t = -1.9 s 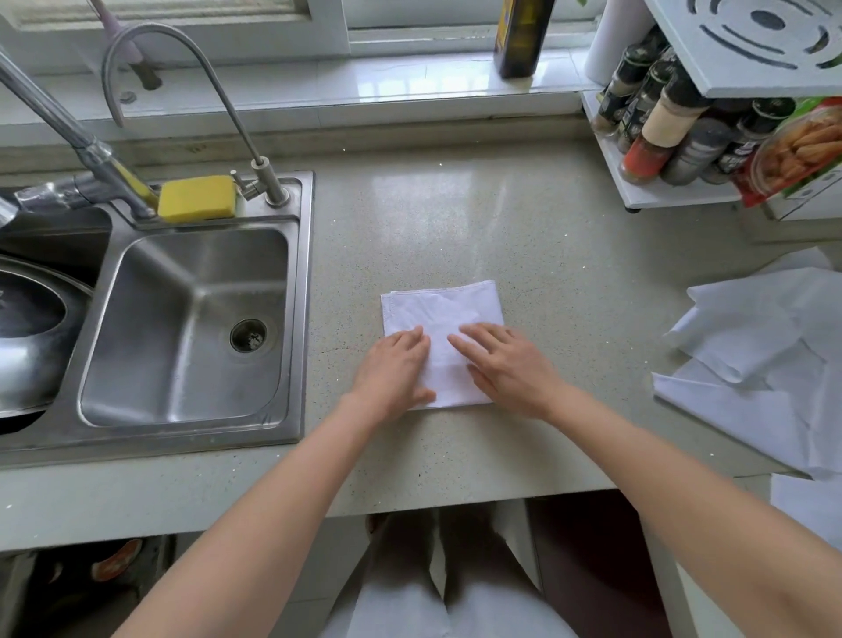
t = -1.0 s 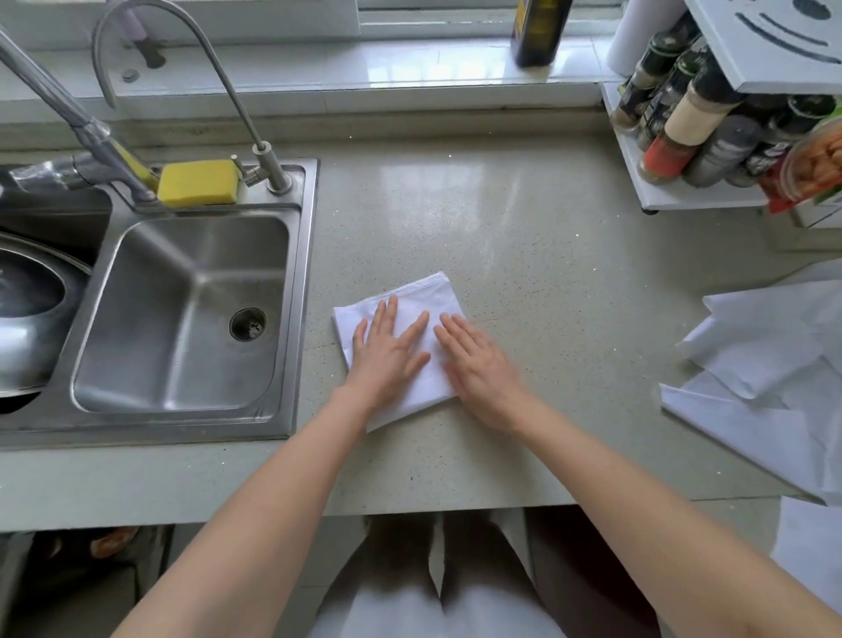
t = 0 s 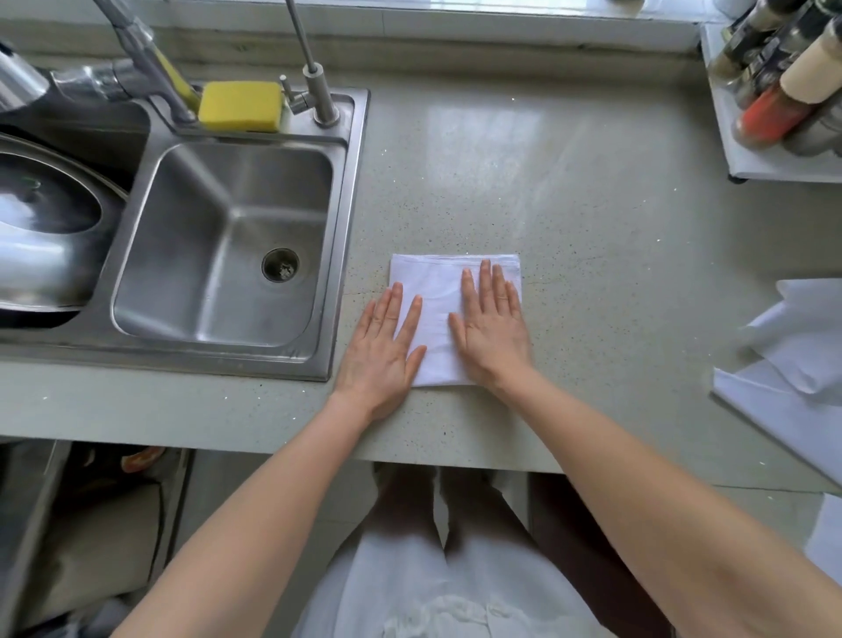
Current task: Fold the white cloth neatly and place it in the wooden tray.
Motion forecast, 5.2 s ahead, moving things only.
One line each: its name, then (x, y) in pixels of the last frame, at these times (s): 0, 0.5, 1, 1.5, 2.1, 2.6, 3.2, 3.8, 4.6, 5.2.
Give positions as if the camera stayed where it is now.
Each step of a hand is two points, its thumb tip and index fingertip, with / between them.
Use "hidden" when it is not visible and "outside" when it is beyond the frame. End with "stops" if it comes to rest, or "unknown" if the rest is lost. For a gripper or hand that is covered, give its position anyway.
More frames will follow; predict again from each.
white cloth: (454, 318) (453, 324) (454, 315) (456, 317) (446, 316) (446, 314) (444, 313) (449, 316) (442, 323) outside
left hand: (423, 343)/(413, 294) (434, 378)/(416, 299) (420, 378)/(438, 313) (399, 311)/(398, 331) (390, 308)/(380, 310) (387, 299)/(377, 304) (385, 297)/(374, 303) (433, 324)/(420, 281) (375, 335)/(377, 342) outside
right hand: (453, 308)/(468, 268) (489, 364)/(498, 313) (512, 357)/(482, 322) (507, 319)/(516, 329) (518, 284)/(513, 284) (515, 281)/(510, 281) (451, 318)/(450, 276) (483, 316)/(484, 271) (486, 284)/(489, 288) outside

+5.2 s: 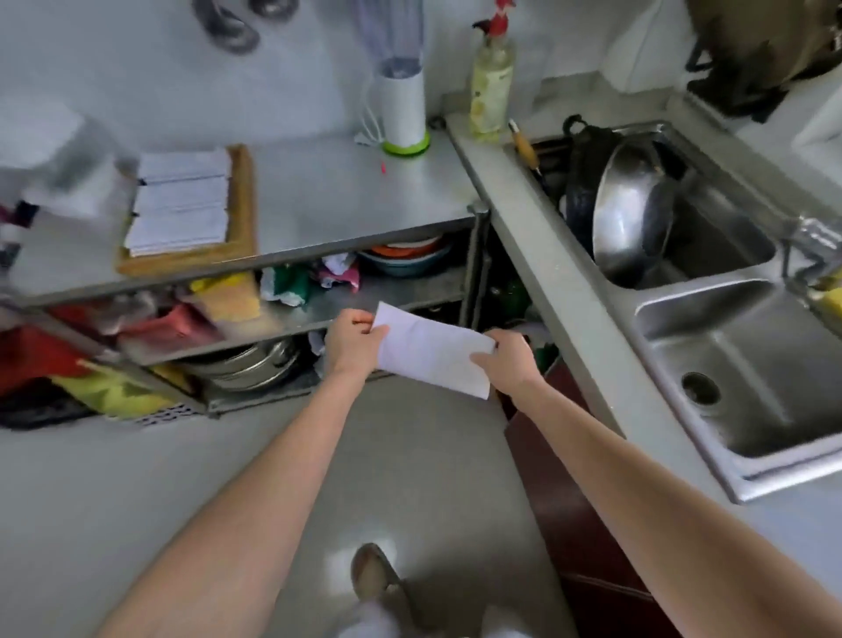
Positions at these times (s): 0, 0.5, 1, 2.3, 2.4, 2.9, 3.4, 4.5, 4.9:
white cloth: (432, 351) (202, 241) (148, 175) (138, 186) (138, 186) hidden hidden hidden hidden
left hand: (384, 327)/(373, 320) (137, 251)/(149, 232) (97, 188)/(99, 169) (212, 185)/(216, 188) (250, 200)/(257, 202) (532, 468)/(552, 456) outside outside unknown
right hand: (475, 353)/(478, 346) (248, 219)/(252, 214) (189, 160)/(179, 150) (284, 201)/(293, 200) (325, 226)/(331, 229) outside outside outside unknown

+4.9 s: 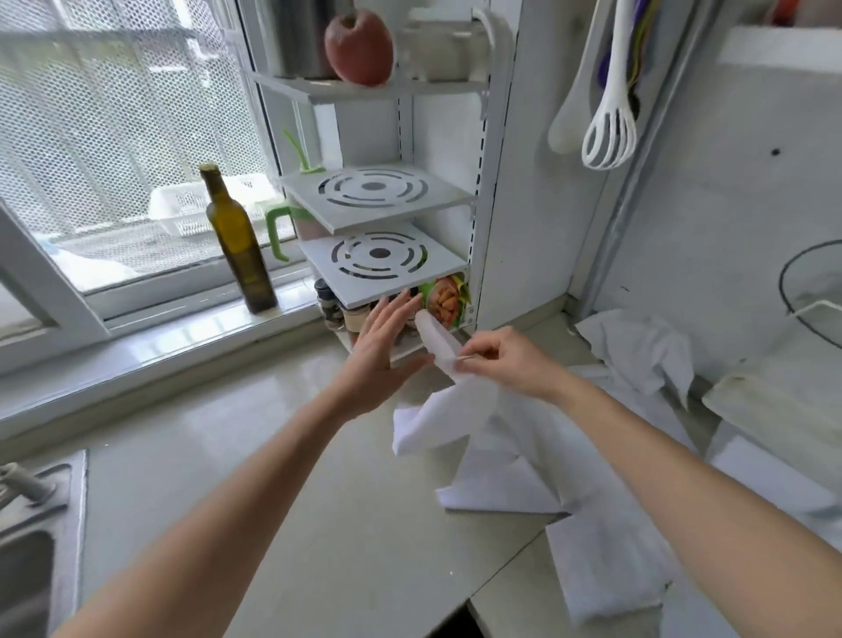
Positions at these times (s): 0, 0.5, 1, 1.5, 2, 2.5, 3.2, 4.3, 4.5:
white cloth: (460, 401) (394, 484) (246, 559) (217, 389) (277, 507) (287, 586) (302, 536) (309, 528) (306, 526)
left hand: (432, 355)/(423, 296) (341, 342)/(349, 360) (228, 518)/(209, 527) (108, 391)/(100, 380) (208, 604)/(206, 609) outside (193, 527)/(197, 538) (187, 517)/(190, 521) (189, 512)/(191, 517)
right hand: (451, 363)/(456, 370) (365, 348)/(384, 360) (315, 507)/(315, 489) (298, 326)/(282, 339) (365, 536)/(356, 552) (398, 605)/(395, 584) (378, 464)/(379, 468) (389, 458)/(394, 456) (371, 464)/(384, 436)

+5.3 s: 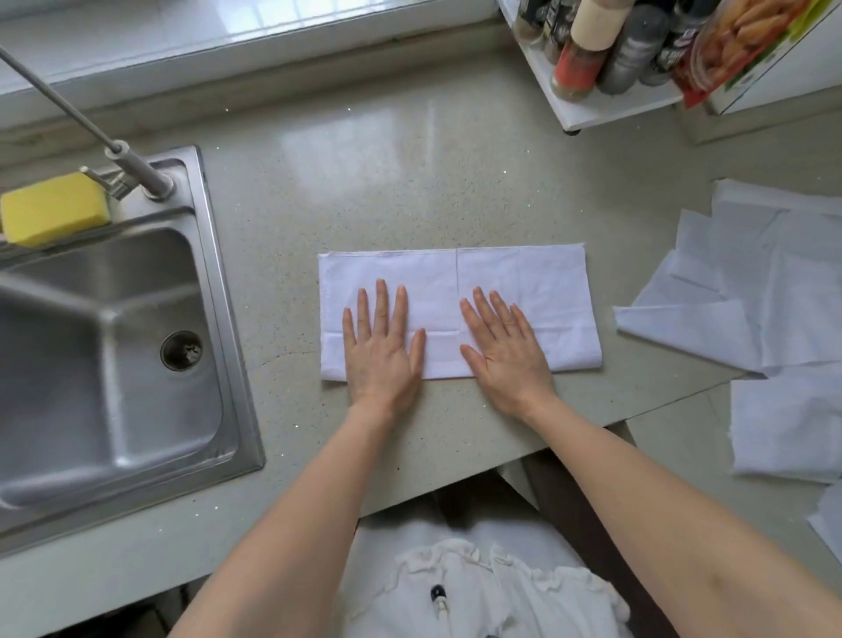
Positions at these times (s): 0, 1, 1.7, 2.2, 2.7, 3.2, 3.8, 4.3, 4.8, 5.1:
white cloth: (458, 312) (449, 317) (494, 318) (434, 315) (426, 316) (429, 315) (430, 323) (422, 326) (430, 308) (426, 296)
left hand: (418, 329)/(396, 288) (441, 372)/(438, 271) (422, 222)/(442, 250) (365, 244)/(399, 278) (376, 296)/(368, 280) (403, 288)/(396, 242) (429, 336)/(413, 287) (444, 335)/(429, 290) (379, 324)/(382, 340) (360, 280)/(357, 291)
right hand: (465, 342)/(469, 297) (560, 318)/(566, 319) (557, 261)/(562, 251) (392, 296)/(387, 284) (456, 319)/(449, 309) (467, 332)/(455, 305) (486, 316)/(448, 274) (499, 327)/(471, 322) (473, 311)/(486, 318) (478, 271)/(483, 283)

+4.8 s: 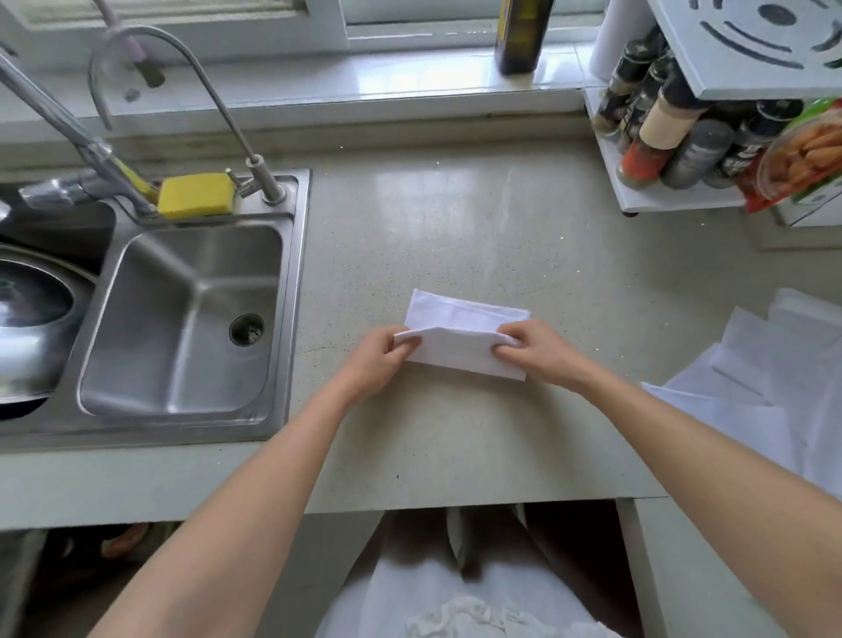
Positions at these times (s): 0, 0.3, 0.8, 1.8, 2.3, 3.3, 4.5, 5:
white cloth: (463, 337) (463, 325) (468, 324) (462, 323) (473, 336) outside outside outside
left hand: (415, 339)/(414, 355) (409, 298)/(404, 308) (419, 290)/(411, 302) (439, 323)/(436, 286) (427, 316)/(421, 319) outside outside outside
right hand: (502, 348)/(512, 357) (516, 316)/(517, 328) (528, 319)/(525, 329) (490, 335)/(510, 298) (523, 326)/(523, 327) outside outside outside

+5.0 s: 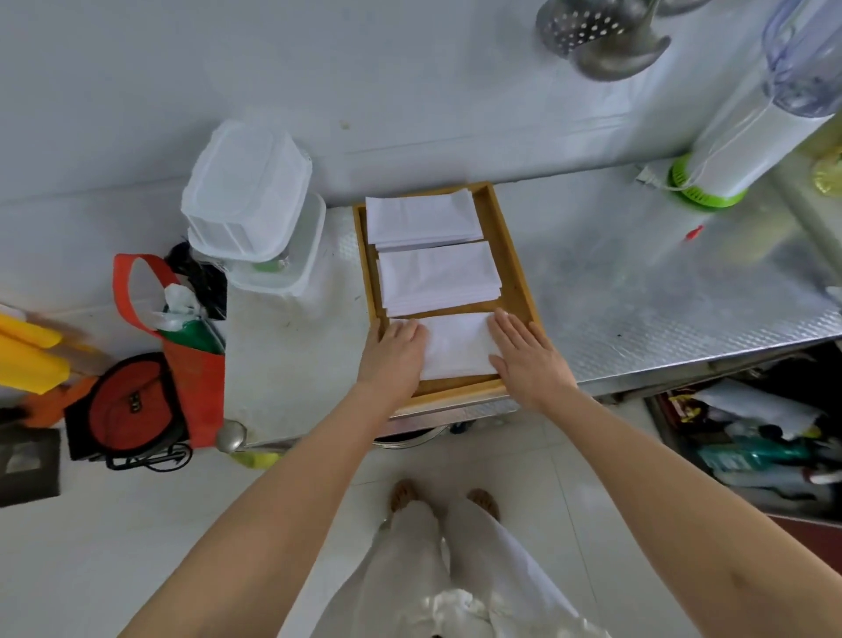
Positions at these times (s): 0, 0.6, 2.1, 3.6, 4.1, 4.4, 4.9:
white cloth: (454, 345) (466, 366) hidden hidden hidden hidden hidden
left hand: (410, 351)/(424, 327) (816, 500)/(811, 476) unknown
right hand: (492, 350)/(494, 313) outside unknown

